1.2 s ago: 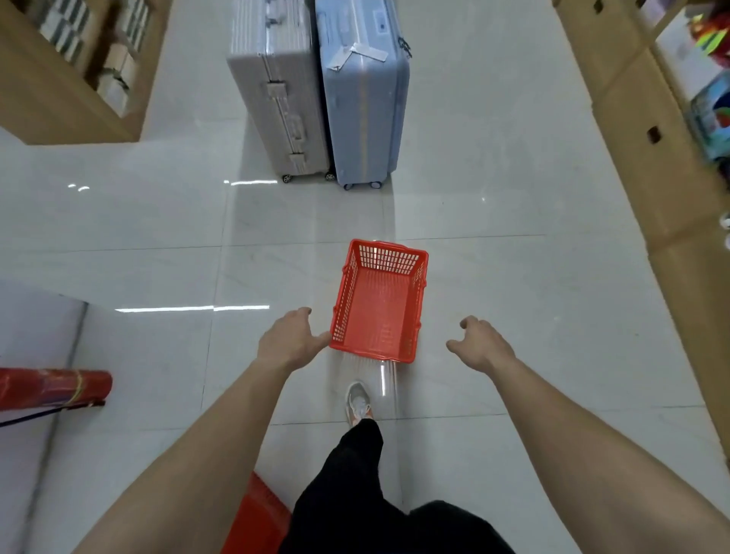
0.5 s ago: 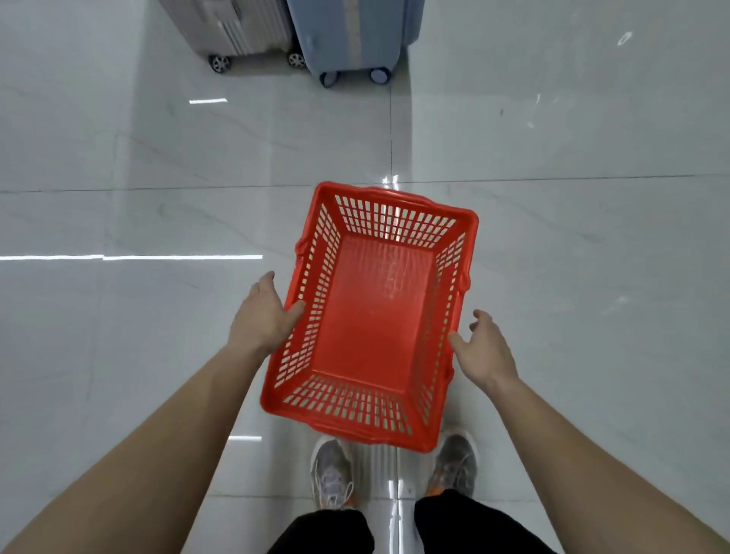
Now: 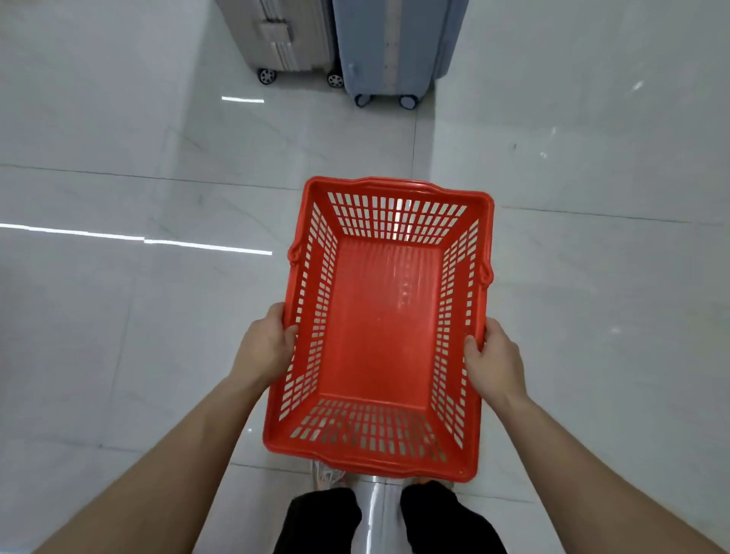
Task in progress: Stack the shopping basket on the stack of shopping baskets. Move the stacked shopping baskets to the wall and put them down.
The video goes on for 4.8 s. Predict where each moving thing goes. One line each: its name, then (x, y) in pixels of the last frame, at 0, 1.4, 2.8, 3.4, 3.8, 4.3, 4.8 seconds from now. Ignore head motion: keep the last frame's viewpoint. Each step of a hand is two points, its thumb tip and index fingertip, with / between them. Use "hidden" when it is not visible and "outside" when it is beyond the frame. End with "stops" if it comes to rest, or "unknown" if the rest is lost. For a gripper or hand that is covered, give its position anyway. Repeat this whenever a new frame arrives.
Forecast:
red shopping basket: (380, 326) hidden outside outside outside outside outside

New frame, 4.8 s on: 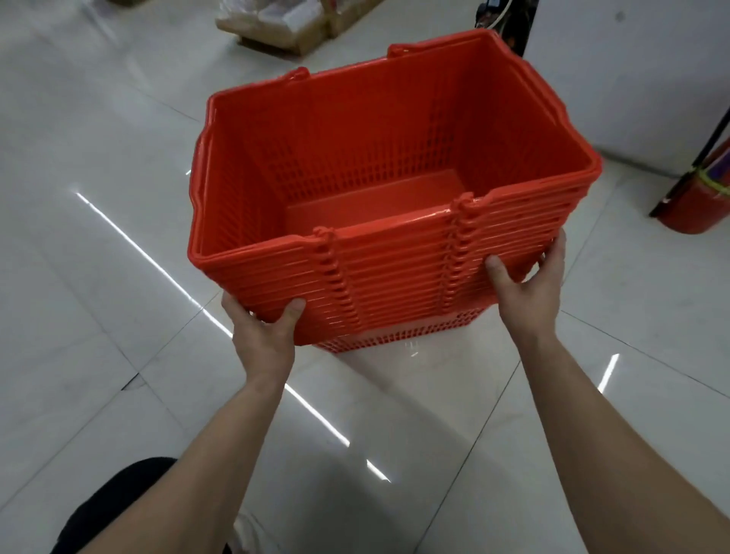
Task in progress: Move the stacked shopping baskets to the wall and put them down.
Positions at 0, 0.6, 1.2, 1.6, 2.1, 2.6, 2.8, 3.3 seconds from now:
red shopping basket: (388, 160) (422, 99) (538, 71) (623, 24) outside outside stops
stack of red shopping baskets: (394, 268) (421, 224) (500, 213) (549, 176) (576, 136) (588, 118) (597, 119) (585, 125)
left hand: (302, 295)/(238, 275) (331, 213)/(283, 181) (414, 168)/(380, 123) (484, 126)/(447, 86) (542, 71)/(502, 44) (544, 52)/(510, 25) (550, 52)/(513, 24) (546, 56)/(508, 29)
right hand: (487, 254)/(542, 220) (486, 222)/(563, 206) (550, 211)/(654, 220) (627, 157)/(727, 164) (682, 90)/outside (676, 72)/outside (685, 64)/outside (682, 71)/outside

